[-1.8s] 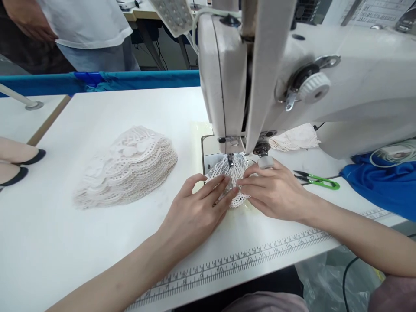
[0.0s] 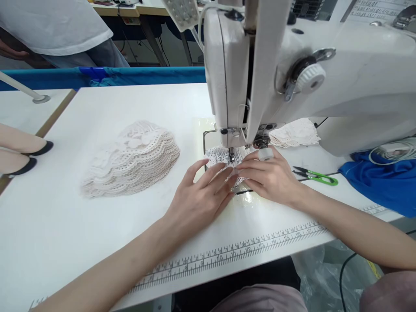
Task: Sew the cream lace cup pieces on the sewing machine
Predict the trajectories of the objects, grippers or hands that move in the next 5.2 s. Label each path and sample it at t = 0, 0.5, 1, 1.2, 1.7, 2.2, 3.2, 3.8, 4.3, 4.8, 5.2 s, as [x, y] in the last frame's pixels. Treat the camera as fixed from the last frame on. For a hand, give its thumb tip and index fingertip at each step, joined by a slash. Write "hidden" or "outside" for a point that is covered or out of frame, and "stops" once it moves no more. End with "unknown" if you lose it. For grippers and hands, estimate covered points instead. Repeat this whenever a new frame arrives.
cream lace cup piece: [231, 163] [231, 159] [229, 154] [228, 154] [228, 153] [227, 152] [227, 149] [238, 178] [239, 177] [238, 177] [236, 175]
left hand: [232, 188]/[241, 179] [234, 189]/[239, 174] [233, 182]/[237, 167] [233, 187]/[235, 171] [235, 184]/[234, 168] [235, 183]/[232, 166] [225, 173]/[222, 157] [230, 184]/[236, 170] [239, 188]/[237, 168] [239, 187]/[238, 167] [238, 202]/[235, 183]
right hand: [244, 175]/[238, 177] [245, 171]/[238, 176] [242, 168]/[237, 166] [240, 175]/[237, 168] [241, 174]/[236, 166] [240, 171]/[236, 163] [251, 164]/[239, 164] [254, 167]/[239, 170] [253, 167]/[242, 168] [251, 167]/[240, 163] [252, 171]/[241, 172]

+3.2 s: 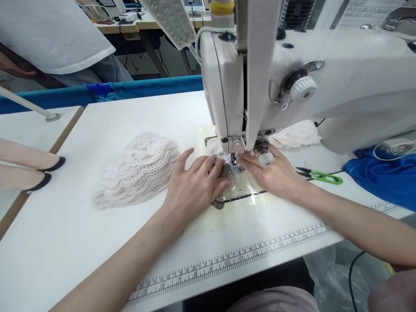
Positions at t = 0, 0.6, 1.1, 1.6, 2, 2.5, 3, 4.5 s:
cream lace cup piece: [229, 154] [241, 182] [242, 181] [241, 181] [239, 179] [238, 182] [237, 177] [234, 168]
left hand: [228, 178]/[225, 162] [234, 188]/[239, 174] [243, 192]/[240, 172] [243, 191]/[241, 171] [242, 206]/[238, 187] [243, 199]/[239, 179] [234, 195]/[241, 180] [235, 193]/[238, 177]
right hand: [254, 167]/[242, 167] [257, 170]/[242, 173] [255, 170]/[245, 171] [254, 170]/[242, 166] [255, 174]/[244, 176] [254, 178]/[243, 183] [253, 182]/[243, 186] [247, 177]/[240, 179]

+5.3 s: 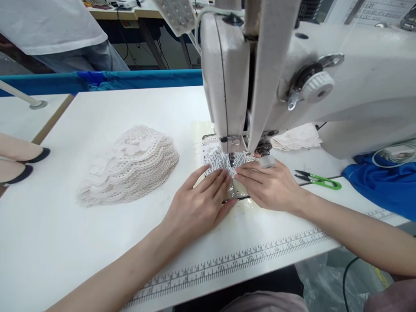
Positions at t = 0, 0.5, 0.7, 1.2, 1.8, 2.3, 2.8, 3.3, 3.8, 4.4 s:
cream lace cup piece: [230, 164] [228, 158] [228, 155] [223, 149] [231, 219] [235, 215] [238, 217] [240, 219] [243, 222] [245, 223]
left hand: [235, 199]/[234, 179] [234, 191]/[234, 173] [234, 188]/[232, 168] [231, 183]/[225, 160] [226, 194]/[218, 187] [222, 188]/[214, 185] [223, 189]/[226, 190] [221, 191]/[225, 195] [226, 193]/[228, 198] [234, 202]/[239, 206]
right hand: [248, 181]/[236, 179] [249, 175]/[237, 171] [249, 173]/[236, 169] [255, 167]/[246, 170] [248, 199]/[242, 211] [256, 201]/[252, 207] [242, 190]/[236, 180] [242, 192]/[236, 185] [247, 194]/[233, 189] [250, 209]/[249, 212]

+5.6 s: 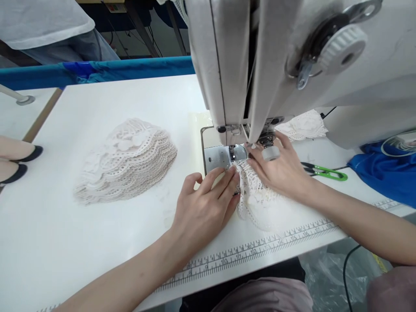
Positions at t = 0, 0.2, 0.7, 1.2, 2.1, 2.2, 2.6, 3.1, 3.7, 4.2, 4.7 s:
cream lace cup piece: [255, 189] [253, 187] [249, 183] [245, 176] [245, 169] [247, 170] [241, 159] [241, 159] [242, 164] [240, 161] [239, 161]
left hand: [236, 190]/[242, 175] [236, 187]/[241, 173] [236, 187]/[239, 170] [237, 187]/[240, 169] [237, 181]/[239, 164] [235, 181]/[238, 167] [233, 161]/[234, 164] [230, 167]/[235, 166] [233, 175]/[236, 173] [235, 186]/[239, 173] [235, 179]/[237, 168]
right hand: [250, 159]/[247, 149] [256, 158]/[255, 157] [245, 170]/[243, 160] [246, 167]/[241, 159] [246, 173]/[243, 165] [244, 184]/[243, 170] [249, 161]/[246, 162] [246, 160]/[243, 161] [244, 171]/[245, 171] [250, 171]/[247, 178] [249, 166]/[244, 169]

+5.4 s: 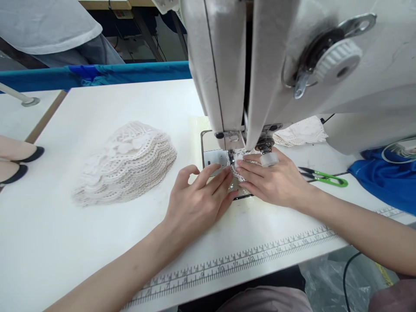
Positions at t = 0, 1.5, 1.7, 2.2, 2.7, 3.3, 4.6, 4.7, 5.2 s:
cream lace cup piece: [238, 165] [237, 159] [244, 159] [232, 179] [218, 158] [221, 159] [224, 161] [224, 162] [230, 166]
left hand: [234, 187]/[236, 178] [231, 178]/[235, 169] [244, 193]/[245, 176] [217, 177]/[220, 168] [228, 183]/[231, 164] [235, 191]/[236, 175] [225, 186]/[227, 186] [225, 184]/[228, 182] [235, 167]/[232, 167]
right hand: [241, 181]/[238, 169] [243, 169]/[243, 164] [249, 162]/[243, 157] [265, 162]/[252, 169] [255, 175]/[241, 178] [256, 174]/[241, 177] [243, 176]/[235, 178] [240, 175]/[236, 177] [240, 165]/[238, 165]

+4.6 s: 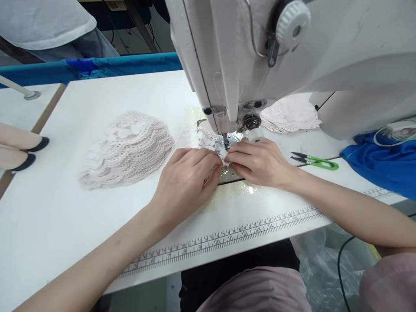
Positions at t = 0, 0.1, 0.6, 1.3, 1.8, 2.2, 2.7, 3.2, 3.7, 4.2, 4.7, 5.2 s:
cream lace cup piece: [218, 146] [217, 146] [224, 151] [221, 151] [222, 151] [219, 150] [224, 149] [224, 153] [224, 152] [221, 154] [217, 147] [211, 146]
left hand: [218, 168]/[221, 169] [218, 165]/[221, 164] [229, 152]/[227, 153] [223, 153]/[228, 150] [233, 157]/[231, 150] [230, 149]/[230, 156] [219, 147]/[227, 148] [219, 157]/[229, 149] [233, 153]/[231, 152] [233, 156]/[230, 154] [228, 172]/[232, 168] [223, 180]/[232, 166]
right hand: [236, 159]/[230, 163] [233, 158]/[230, 162] [232, 149]/[232, 151] [233, 146]/[236, 150] [233, 147]/[235, 148] [233, 146]/[238, 150] [234, 145]/[239, 152] [233, 148]/[237, 151] [232, 147]/[238, 153] [231, 148]/[237, 154] [246, 163]/[235, 164] [243, 161]/[237, 166]

